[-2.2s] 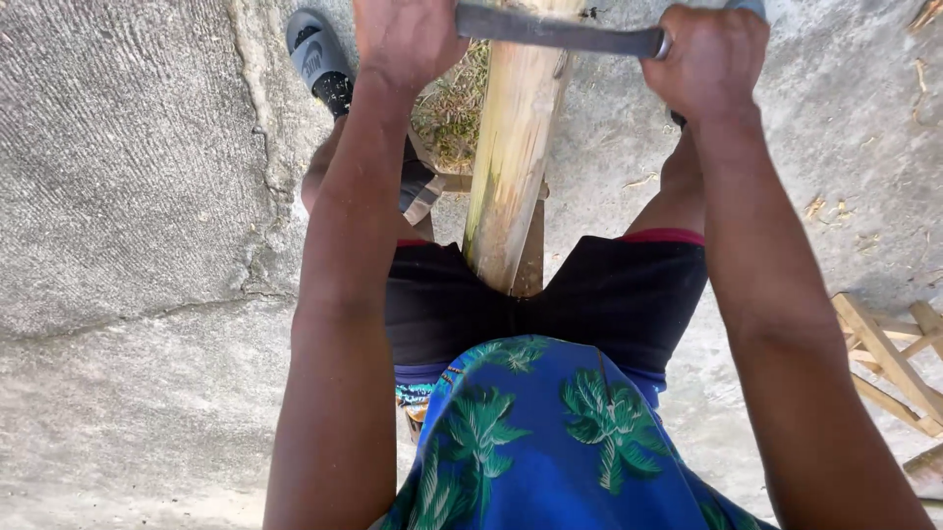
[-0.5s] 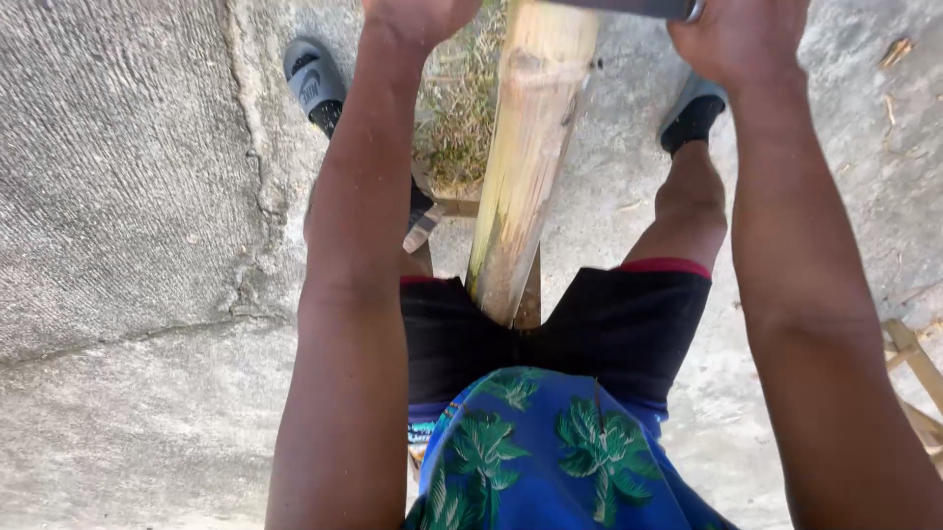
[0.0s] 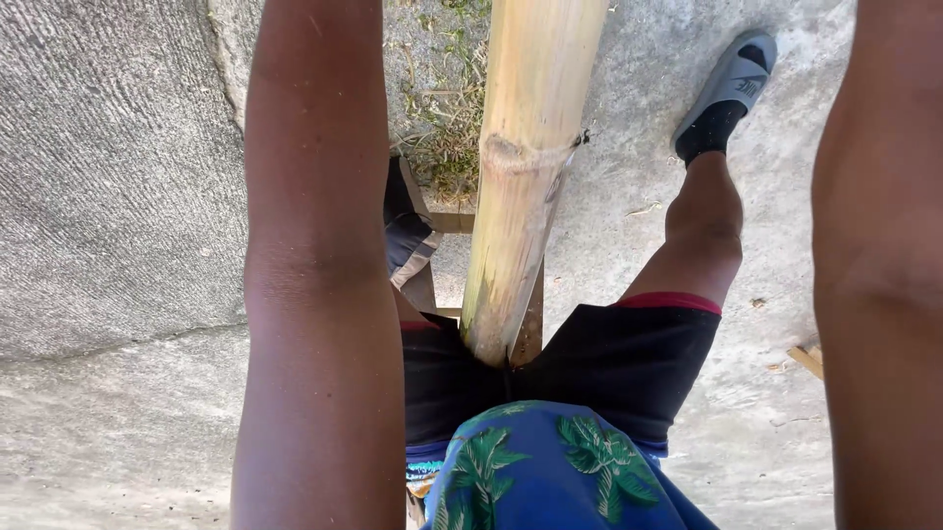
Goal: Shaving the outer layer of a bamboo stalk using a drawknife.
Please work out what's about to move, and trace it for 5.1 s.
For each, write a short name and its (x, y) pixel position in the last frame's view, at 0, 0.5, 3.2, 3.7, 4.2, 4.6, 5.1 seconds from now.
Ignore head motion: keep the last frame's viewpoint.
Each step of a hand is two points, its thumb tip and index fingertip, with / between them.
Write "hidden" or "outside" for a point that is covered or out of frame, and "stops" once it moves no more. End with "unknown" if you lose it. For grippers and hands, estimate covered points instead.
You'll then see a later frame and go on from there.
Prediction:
long dark metal blade: hidden hidden (559, 77) (573, 34) (579, 79) (570, 113) (582, 81)
thick pale bamboo stalk: (522, 191) (522, 191) (522, 191) (522, 191) (522, 191) (522, 191) (555, 169)

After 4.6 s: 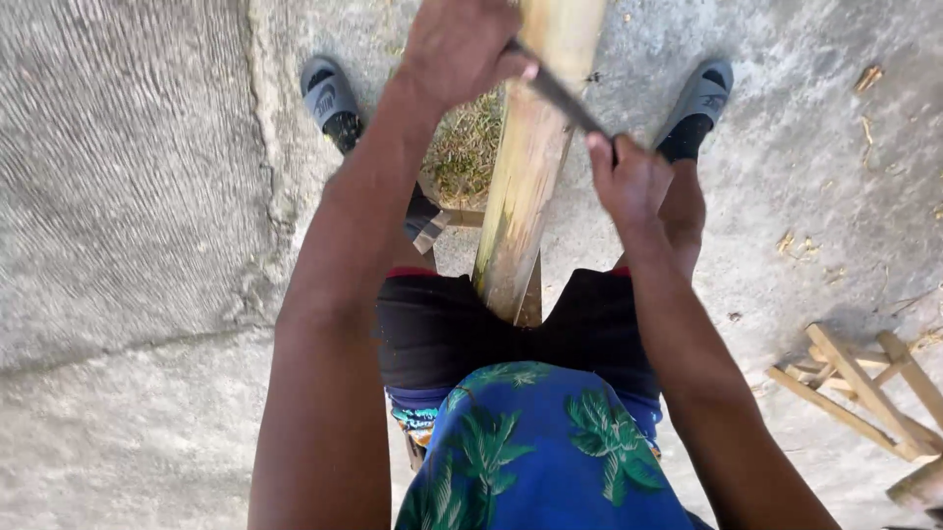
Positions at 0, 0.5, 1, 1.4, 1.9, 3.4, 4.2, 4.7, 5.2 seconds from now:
long dark metal blade: (557, 93) (567, 69) (625, 51) (612, 141) (630, 98) (608, 153) (566, 241) (561, 195) (590, 108)
thick pale bamboo stalk: (530, 159) (545, 140) (558, 149) (545, 191) (563, 159) (571, 189) (594, 201) stops
left hand: (538, 67)/(509, 37) (563, 221)/(500, 168) (572, 248)/(503, 196) (565, 256)/(503, 198) (554, 233)/(534, 190) (566, 168)/(515, 167) (540, 235)/(548, 199) (525, 168)/(501, 168) (535, 90)/(519, 83)
right hand: (590, 138)/(611, 163) (587, 168)/(600, 176) (575, 147)/(596, 136) (597, 155)/(586, 155) (607, 161)/(598, 161) (596, 196)/(600, 200) (603, 241)/(616, 239) (602, 208)/(606, 208) (637, 134)/(645, 138)

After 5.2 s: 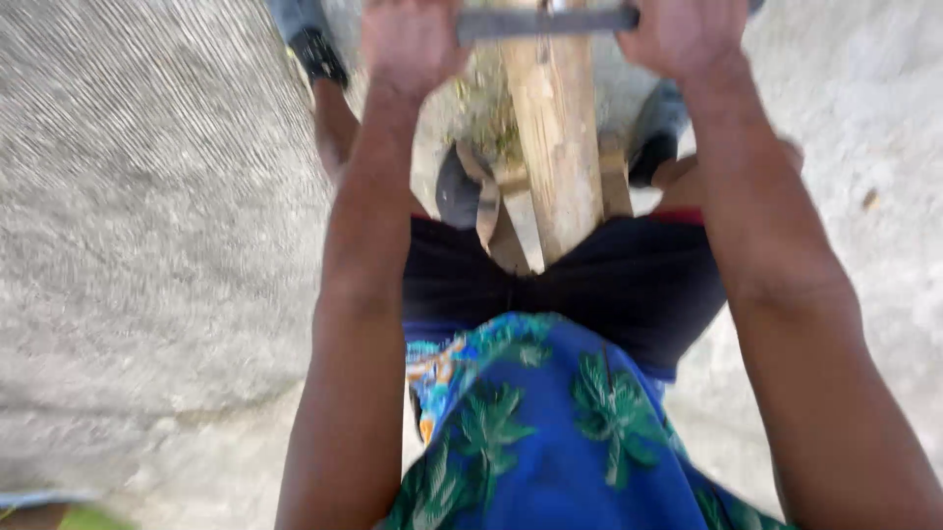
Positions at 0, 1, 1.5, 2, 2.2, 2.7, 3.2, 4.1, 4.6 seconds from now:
long dark metal blade: (545, 24) (541, 51) (563, 166) (551, 34) (559, 127) (559, 42) (560, 110) (554, 167) (559, 159)
left hand: (469, 37)/(446, 39) (466, 60)/(450, 62) (495, 157)/(484, 164) (471, 56)/(460, 57) (478, 129)/(471, 130) (469, 56)/(461, 50) (480, 91)/(471, 87) (479, 164)/(471, 162) (485, 157)/(472, 161)
right hand: (626, 25)/(640, 25) (625, 54)/(632, 46) (633, 140)/(656, 154) unknown

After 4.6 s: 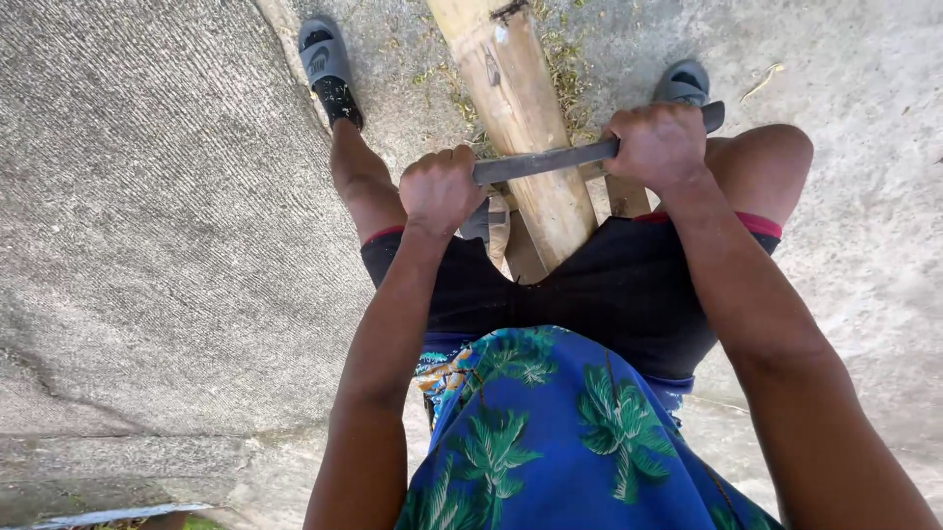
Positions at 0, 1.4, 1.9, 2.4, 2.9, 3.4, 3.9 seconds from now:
long dark metal blade: (545, 160) (528, 137) (507, 16) (535, 141) (524, 111) (526, 103) (524, 85)
left hand: (472, 168)/(459, 174) (441, 132)/(438, 142) (420, 21)/(410, 17) (454, 145)/(447, 156) (447, 111)/(436, 136) (442, 114)/(438, 120) (446, 98)/(436, 104)
right hand: (612, 140)/(614, 138) (597, 118)/(604, 122) (584, 16)/(591, 4) (607, 132)/(610, 129) (600, 102)/(607, 96) (605, 84)/(615, 84) (626, 60)/(624, 64)

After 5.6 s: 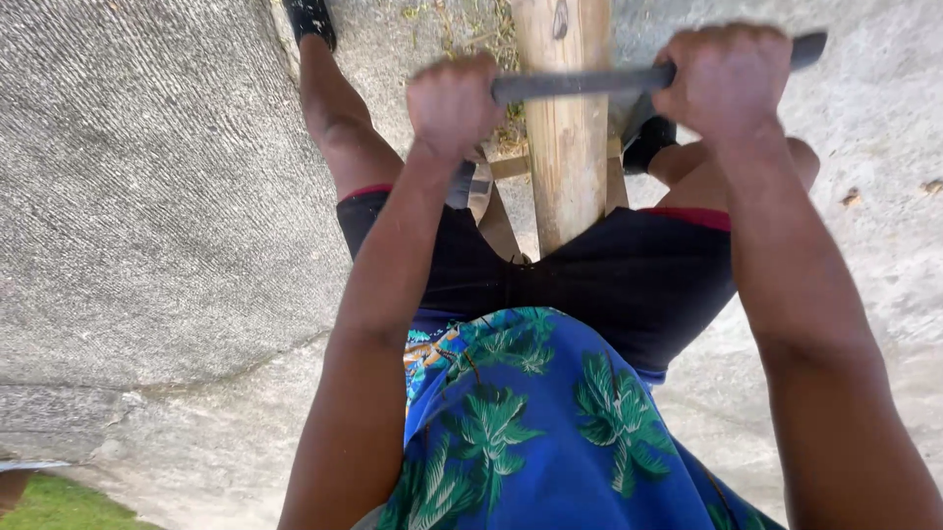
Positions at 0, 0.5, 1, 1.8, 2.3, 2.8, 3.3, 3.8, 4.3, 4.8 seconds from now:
long dark metal blade: (579, 84) (578, 135) (576, 135) (579, 106) (583, 110) (576, 23) (577, 135) (572, 12) (578, 66) (581, 131)
left hand: (496, 68)/(477, 87) (497, 115)/(487, 128) (500, 126)/(493, 134) (500, 112)/(490, 123) (502, 112)/(492, 114) (482, 22)/(477, 28) (503, 125)/(496, 135) (487, 13)/(467, 35) (492, 55)/(478, 74) (500, 119)/(493, 126)
right hand: (682, 68)/(678, 71) (680, 109)/(685, 122) (679, 110)/(698, 136) (688, 92)/(702, 102) (698, 92)/(708, 103) (696, 7)/outside (674, 110)/(693, 120) (689, 11)/(690, 7) (681, 52)/(688, 62) (678, 112)/(696, 133)

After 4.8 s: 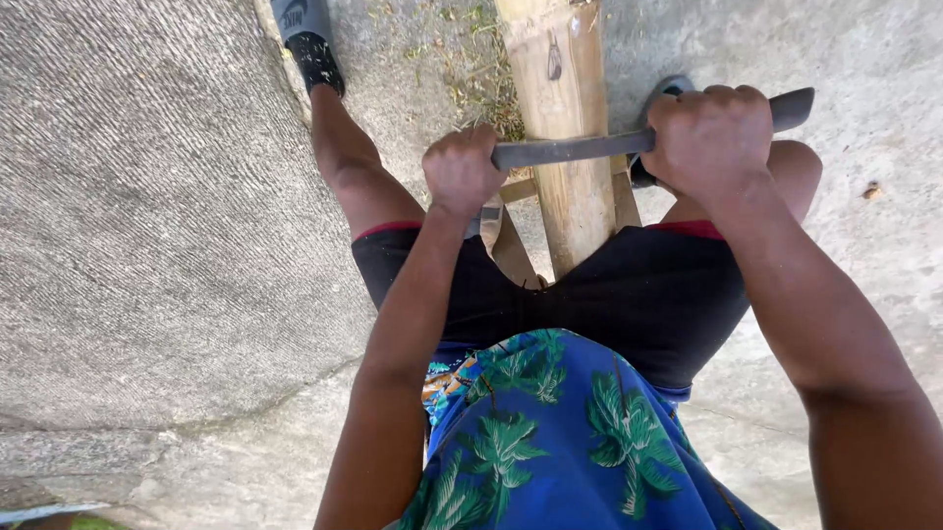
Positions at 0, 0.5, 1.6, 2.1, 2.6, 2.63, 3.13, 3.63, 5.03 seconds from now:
long dark metal blade: (572, 149) (552, 21) (554, 4) outside outside outside (549, 150) (552, 127) outside
left hand: (493, 145)/(487, 151) (462, 36)/(454, 47) (467, 3)/(454, 23) unknown

